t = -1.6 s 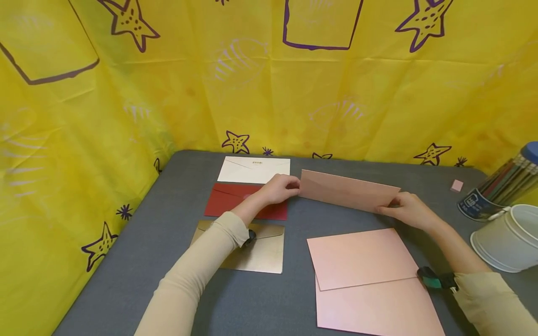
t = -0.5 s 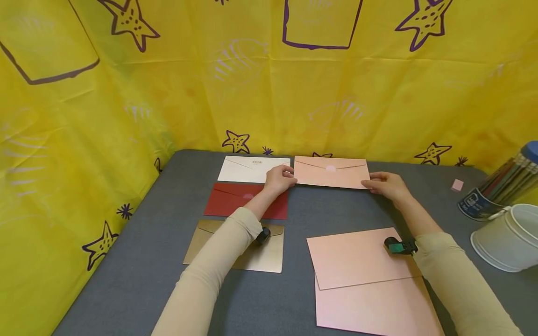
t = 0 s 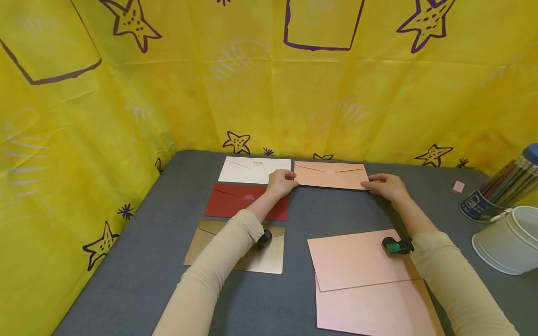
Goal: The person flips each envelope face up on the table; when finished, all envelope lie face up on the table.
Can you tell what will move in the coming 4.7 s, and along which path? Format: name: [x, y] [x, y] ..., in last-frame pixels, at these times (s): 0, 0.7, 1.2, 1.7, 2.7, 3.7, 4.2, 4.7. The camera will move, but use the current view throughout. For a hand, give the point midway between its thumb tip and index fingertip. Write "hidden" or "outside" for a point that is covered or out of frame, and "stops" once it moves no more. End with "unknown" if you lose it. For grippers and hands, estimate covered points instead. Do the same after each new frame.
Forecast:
pink envelope: [361, 259] [361, 259] [361, 259] [361, 259] [361, 259] [361, 259] [362, 246] [352, 228]
left hand: [294, 179] [299, 192] [303, 192] [305, 195] [327, 269] [325, 274] [320, 259] [307, 228]
right hand: [363, 182] [365, 182] [363, 184] [364, 185] [366, 230] [379, 261] [384, 251] [387, 235]

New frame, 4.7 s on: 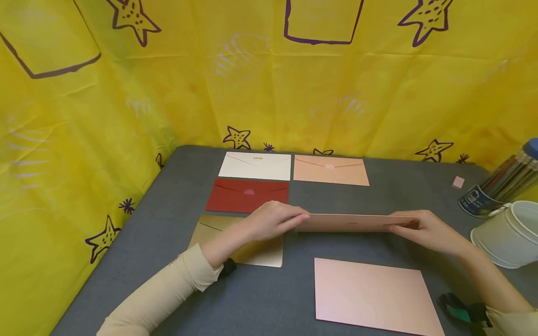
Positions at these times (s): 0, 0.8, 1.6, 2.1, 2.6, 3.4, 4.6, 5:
pink envelope: [351, 223] [340, 202] [334, 202] stops
pink envelope: [373, 295] [373, 295] [373, 295] [373, 295] [373, 295] [373, 295] [374, 291] [372, 279]
left hand: [307, 223] [295, 202] [294, 199] [300, 205] [302, 211] [328, 294] [326, 307] [324, 293]
right hand: [386, 230] [375, 216] [369, 206] [369, 208] [370, 209] [383, 286] [386, 301] [389, 289]

